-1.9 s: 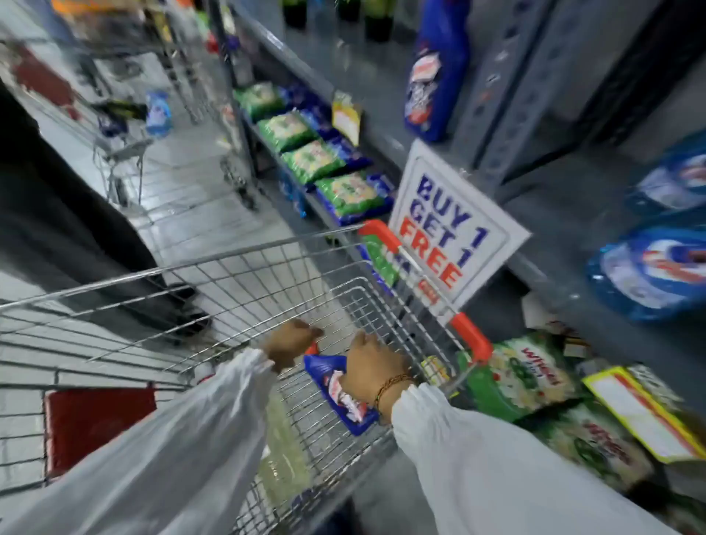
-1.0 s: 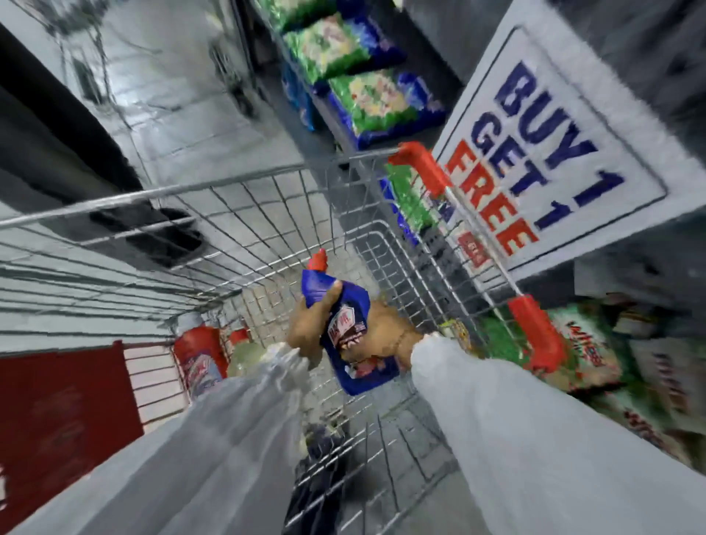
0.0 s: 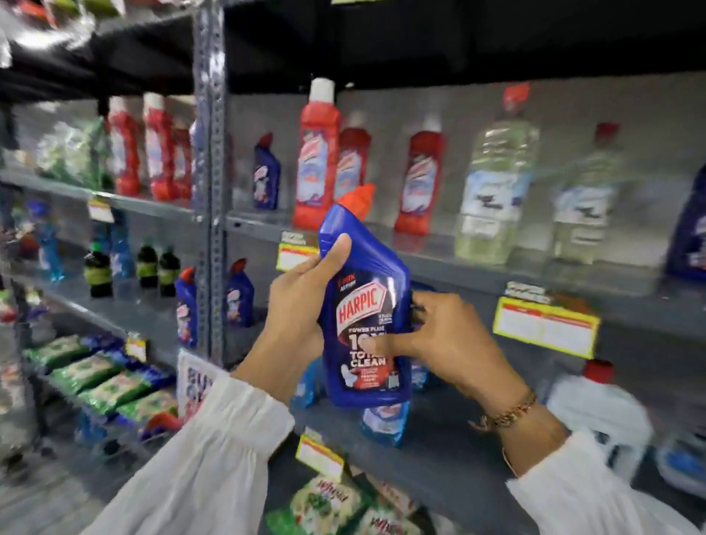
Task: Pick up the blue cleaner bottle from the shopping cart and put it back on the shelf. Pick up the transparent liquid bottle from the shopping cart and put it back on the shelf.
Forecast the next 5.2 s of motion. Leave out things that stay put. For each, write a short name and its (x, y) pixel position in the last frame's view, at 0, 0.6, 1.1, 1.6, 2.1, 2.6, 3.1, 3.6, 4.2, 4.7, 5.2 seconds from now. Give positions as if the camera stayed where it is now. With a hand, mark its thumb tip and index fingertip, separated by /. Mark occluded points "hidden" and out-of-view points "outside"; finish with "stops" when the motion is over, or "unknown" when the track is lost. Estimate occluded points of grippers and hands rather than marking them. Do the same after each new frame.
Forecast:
blue Harpic cleaner bottle: (365, 309) (633, 190) outside outside hidden hidden hidden hidden hidden hidden outside
transparent liquid bleach bottle: outside outside outside outside outside outside outside outside (222, 407) (362, 316) (461, 251)
left hand: (354, 243)/(356, 259) (603, 132)/(600, 152) outside outside (391, 255)/(393, 246) outside outside outside (221, 356)/(242, 371) (383, 262)/(375, 268) (486, 185)/(469, 199)
right hand: (359, 349)/(377, 322) (608, 237)/(656, 200) outside outside (429, 313)/(413, 308) outside outside outside (222, 427)/(206, 400) (365, 361)/(363, 306) (467, 290)/(465, 239)

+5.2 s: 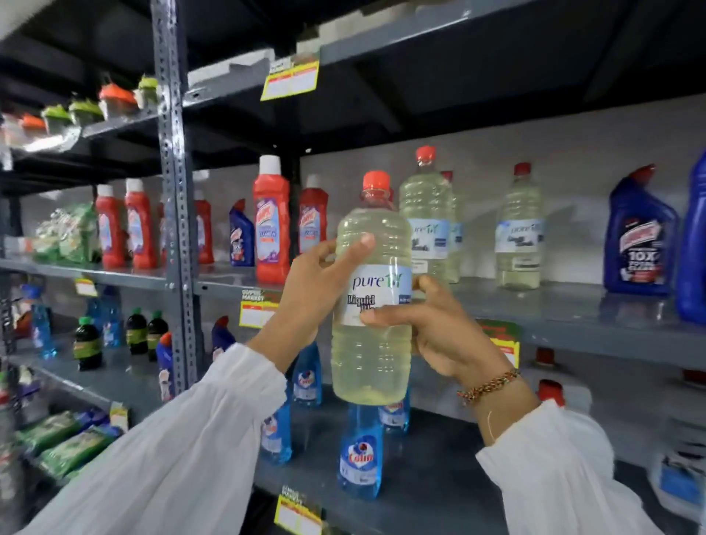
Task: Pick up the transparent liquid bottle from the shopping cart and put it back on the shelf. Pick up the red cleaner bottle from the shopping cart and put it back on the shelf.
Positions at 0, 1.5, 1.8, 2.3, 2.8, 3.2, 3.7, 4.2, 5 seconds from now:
transparent liquid bleach bottle: (373, 296) hidden hidden hidden hidden hidden hidden (517, 231) (517, 231)
red Harpic cleaner bottle: outside outside outside outside outside outside (113, 463) (236, 325) (338, 226)
left hand: (374, 239)/(372, 249) (197, 346)/(200, 341) outside outside outside outside (104, 420)/(118, 417) (224, 284)/(236, 281) (333, 199)/(337, 199)
right hand: (358, 333)/(378, 284) (251, 379)/(232, 380) outside outside outside outside (106, 523)/(100, 487) (235, 363)/(231, 341) (327, 245)/(342, 230)

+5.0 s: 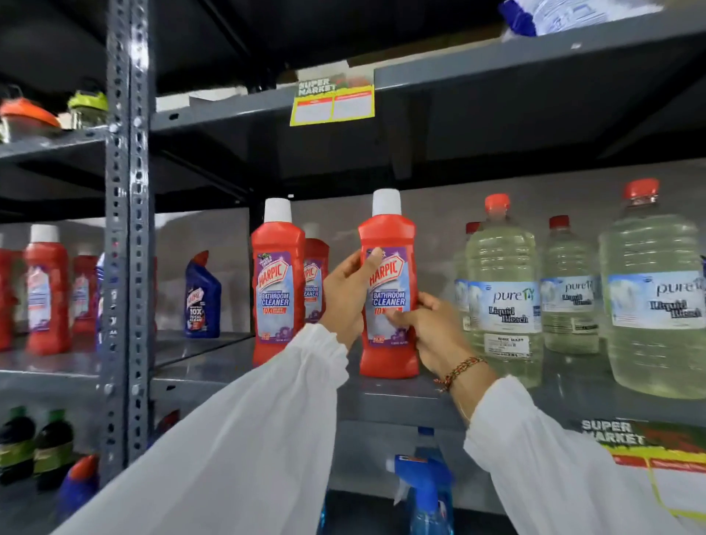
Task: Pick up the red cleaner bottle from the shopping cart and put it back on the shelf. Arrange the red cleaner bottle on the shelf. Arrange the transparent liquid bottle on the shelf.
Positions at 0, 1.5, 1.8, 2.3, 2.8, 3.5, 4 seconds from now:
transparent liquid bleach bottle: (653, 296) (653, 296) (653, 296) (653, 296) (663, 292) (655, 291) outside
transparent liquid bleach bottle: (503, 296) (503, 296) (503, 296) (503, 296) (504, 293) (509, 293) (587, 297)
left hand: (384, 254)/(385, 254) (310, 340)/(252, 289) (308, 338)/(252, 289) (333, 271)/(300, 255) (572, 352)/(473, 308) (555, 357)/(495, 321) outside/(652, 259)
right hand: (376, 315)/(387, 293) (349, 346)/(398, 311) (350, 345)/(399, 311) (428, 291)/(439, 271) (628, 346)/(694, 285) (623, 350)/(665, 310) outside

